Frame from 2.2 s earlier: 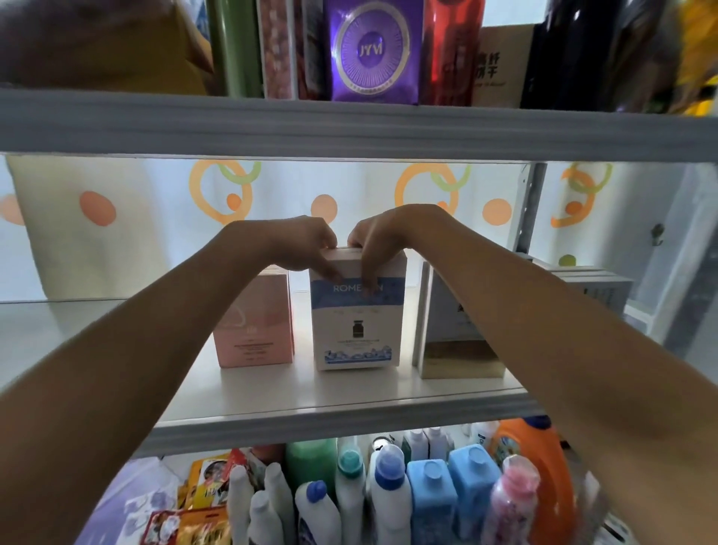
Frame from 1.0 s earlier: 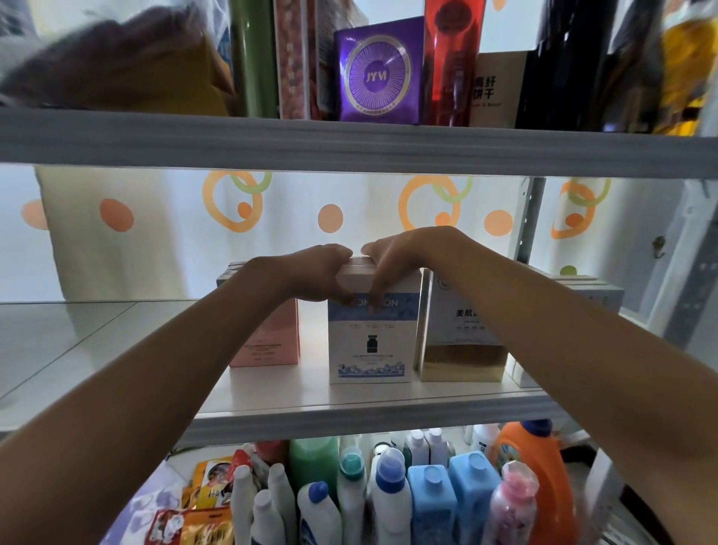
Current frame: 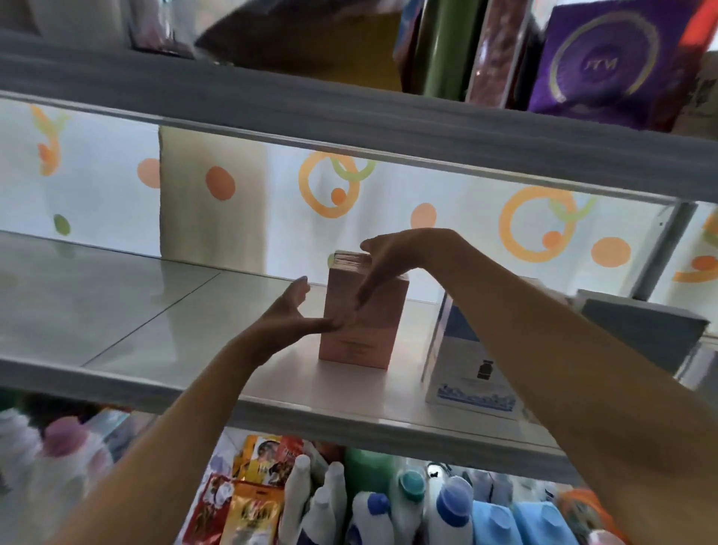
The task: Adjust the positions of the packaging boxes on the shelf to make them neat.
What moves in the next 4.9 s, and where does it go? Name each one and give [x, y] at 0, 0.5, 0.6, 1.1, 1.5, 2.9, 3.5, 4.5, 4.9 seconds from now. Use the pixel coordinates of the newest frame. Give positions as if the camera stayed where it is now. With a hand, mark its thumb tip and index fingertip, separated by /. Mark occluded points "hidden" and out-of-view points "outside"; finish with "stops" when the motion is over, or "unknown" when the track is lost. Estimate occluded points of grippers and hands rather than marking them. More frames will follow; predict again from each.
stack of pink boxes: [362, 315] [362, 313] [363, 316] [364, 344] [364, 347] [369, 342] [369, 344] [400, 348] [400, 348]
left hand: [348, 326]/[309, 278] [356, 322]/[347, 295] [357, 323]/[347, 297] [357, 352]/[346, 318] [356, 358]/[346, 326] [343, 327]/[356, 338] [361, 337]/[352, 313] [528, 321]/[493, 232] [546, 335]/[513, 267]
right hand: [349, 308]/[363, 267] [352, 302]/[359, 276] [351, 305]/[358, 278] [352, 335]/[365, 296] [367, 362]/[422, 297] [421, 335]/[387, 332] [424, 335]/[397, 328] [514, 404]/[529, 389] [507, 410]/[524, 386]

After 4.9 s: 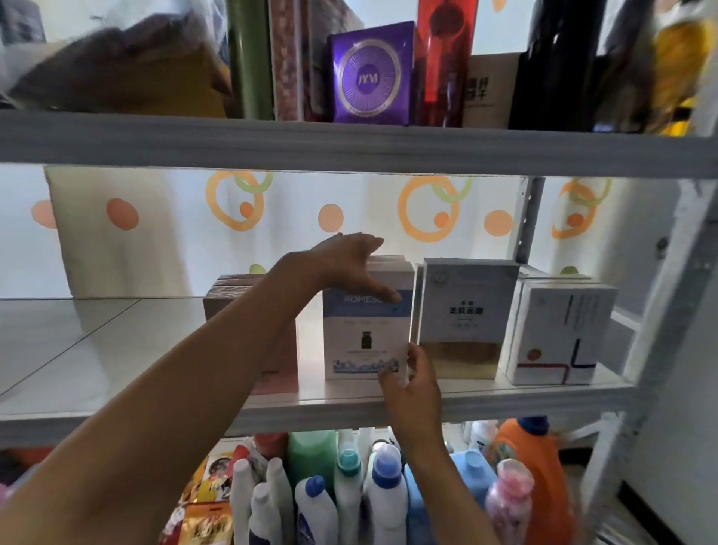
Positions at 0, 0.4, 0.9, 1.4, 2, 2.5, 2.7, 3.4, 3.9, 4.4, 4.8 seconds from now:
stack of blue and white Romeson boxes: [367, 320] [366, 321] [354, 322] [351, 322] [356, 322] stops
gray and gold box: [464, 319] [464, 319] [464, 319] [464, 319] [464, 319] [464, 319] [464, 319] [460, 321] [451, 319] stops
left hand: [398, 299]/[378, 248] [394, 307]/[377, 278] [382, 307]/[366, 278] [378, 306]/[361, 278] [387, 307]/[368, 278] [468, 276]/[453, 235] [484, 289]/[467, 234] [471, 301]/[454, 285] [475, 296]/[454, 283] [481, 287]/[462, 251] [543, 263]/[520, 236]
right hand: [386, 370]/[397, 346] [371, 371]/[391, 339] [357, 369]/[376, 331] [353, 359]/[372, 328] [364, 361]/[377, 331] [446, 374]/[447, 362] [483, 368]/[496, 348] [458, 347]/[481, 342] [451, 352]/[468, 335] [451, 347]/[468, 338] [466, 378]/[491, 345]

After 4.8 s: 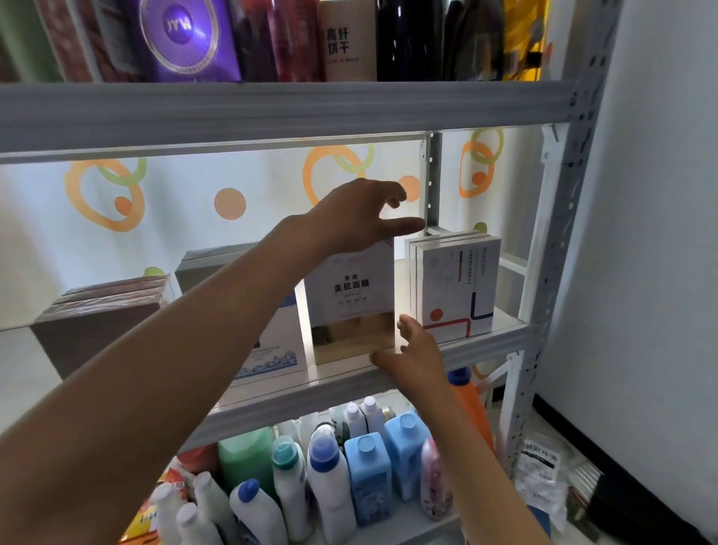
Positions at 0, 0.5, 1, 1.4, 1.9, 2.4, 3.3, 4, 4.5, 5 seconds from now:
left hand: [422, 223]/[403, 199] [487, 244]/[470, 217] [474, 262]/[449, 246] [470, 265]/[446, 248] [477, 264]/[458, 246] [474, 259]/[455, 234] [475, 257]/[457, 239] [475, 260]/[452, 231] [474, 267]/[462, 220] [472, 268]/[459, 228]
right hand: [373, 351]/[397, 312] [487, 309]/[508, 288] [449, 321]/[465, 294] [442, 323]/[461, 295] [445, 317]/[467, 288] [441, 302]/[454, 281] [440, 303]/[452, 283] [439, 302]/[455, 280] [441, 303]/[456, 281] [447, 299]/[455, 279]

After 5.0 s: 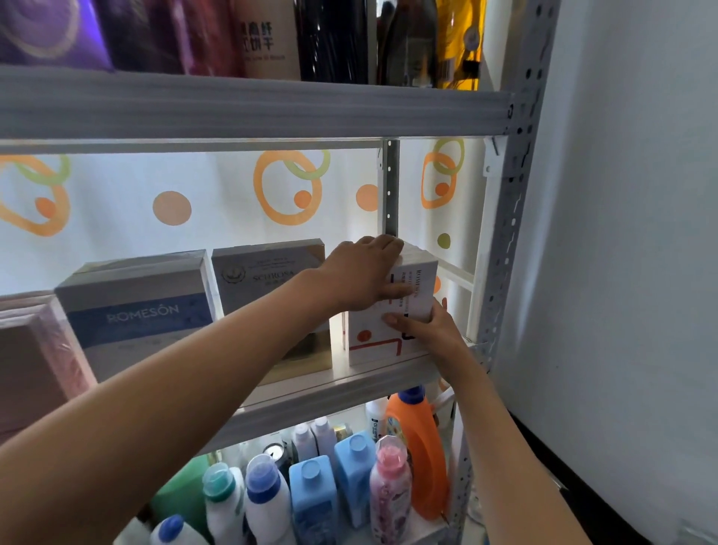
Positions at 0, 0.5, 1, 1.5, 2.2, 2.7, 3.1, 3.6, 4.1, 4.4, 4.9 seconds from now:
left hand: [410, 286]/[401, 242] [407, 282]/[388, 259] [400, 264]/[384, 255] [407, 262]/[390, 253] [420, 269]/[401, 251] [403, 263]/[389, 256] [408, 269]/[396, 240] [411, 275]/[399, 245] [415, 285]/[394, 261] [416, 287]/[401, 249] [408, 281]/[385, 261]
right hand: [385, 318]/[399, 295] [385, 314]/[396, 298] [420, 282]/[398, 293] [411, 283]/[389, 297] [414, 285]/[389, 300] [408, 286]/[389, 302] [412, 286]/[389, 302] [413, 288]/[394, 302] [418, 286]/[395, 300] [426, 292]/[398, 293] [411, 287]/[392, 301]

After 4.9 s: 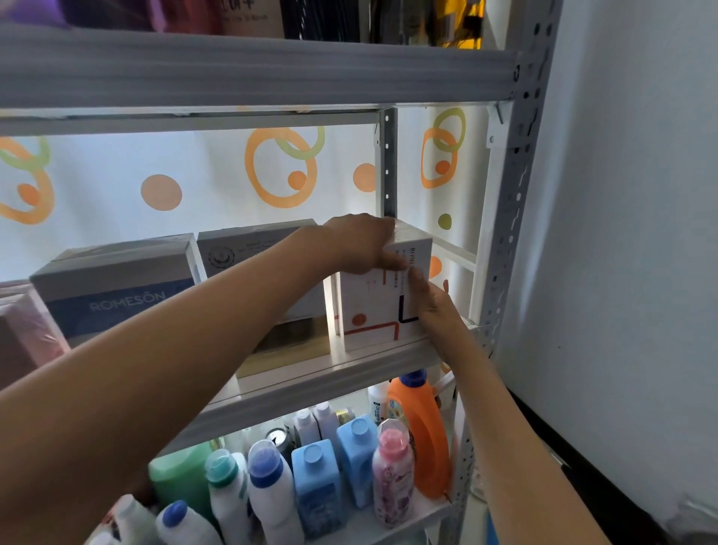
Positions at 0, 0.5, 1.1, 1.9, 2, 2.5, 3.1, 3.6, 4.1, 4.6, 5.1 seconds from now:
stack of white boxes with red and navy lines: [384, 290] [379, 287] [382, 288] [381, 290] [380, 290] [398, 272] [411, 294] [397, 292] [395, 296] [392, 296] [388, 298]
left hand: [408, 261]/[383, 241] [408, 253]/[380, 236] [412, 242]/[393, 225] [412, 255]/[395, 231] [407, 249]/[395, 226] [420, 238]/[402, 210] [393, 296]/[378, 254] [379, 308]/[395, 248] [387, 302]/[384, 262] [405, 295]/[395, 258] [402, 297]/[394, 253]
right hand: [411, 268]/[391, 283] [406, 258]/[381, 283] [411, 265]/[387, 283] [414, 263]/[387, 282] [410, 263]/[387, 281] [423, 238]/[410, 265] [392, 272]/[418, 256] [449, 239]/[443, 237] [451, 248]/[417, 262] [436, 246]/[410, 264] [435, 258]/[406, 269]

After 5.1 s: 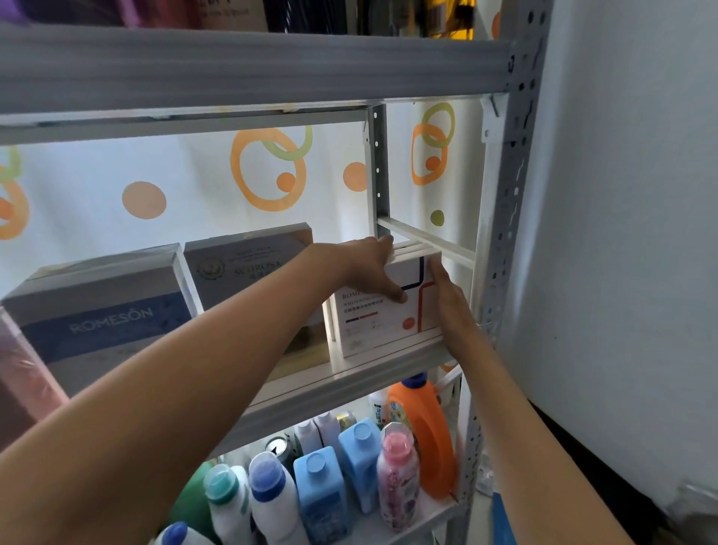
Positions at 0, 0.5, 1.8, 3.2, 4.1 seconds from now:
stack of blue and white Romeson boxes: [116, 340] [116, 340] [116, 340] [130, 346] [124, 356]
left hand: [402, 299]/[391, 254] [413, 301]/[399, 254] [156, 398]/[156, 335] [119, 335]/[111, 285] [109, 331]/[114, 247]
right hand: [433, 257]/[404, 270] [441, 256]/[409, 265] [205, 323]/[192, 329] [158, 413]/[132, 418] [159, 414]/[134, 420]

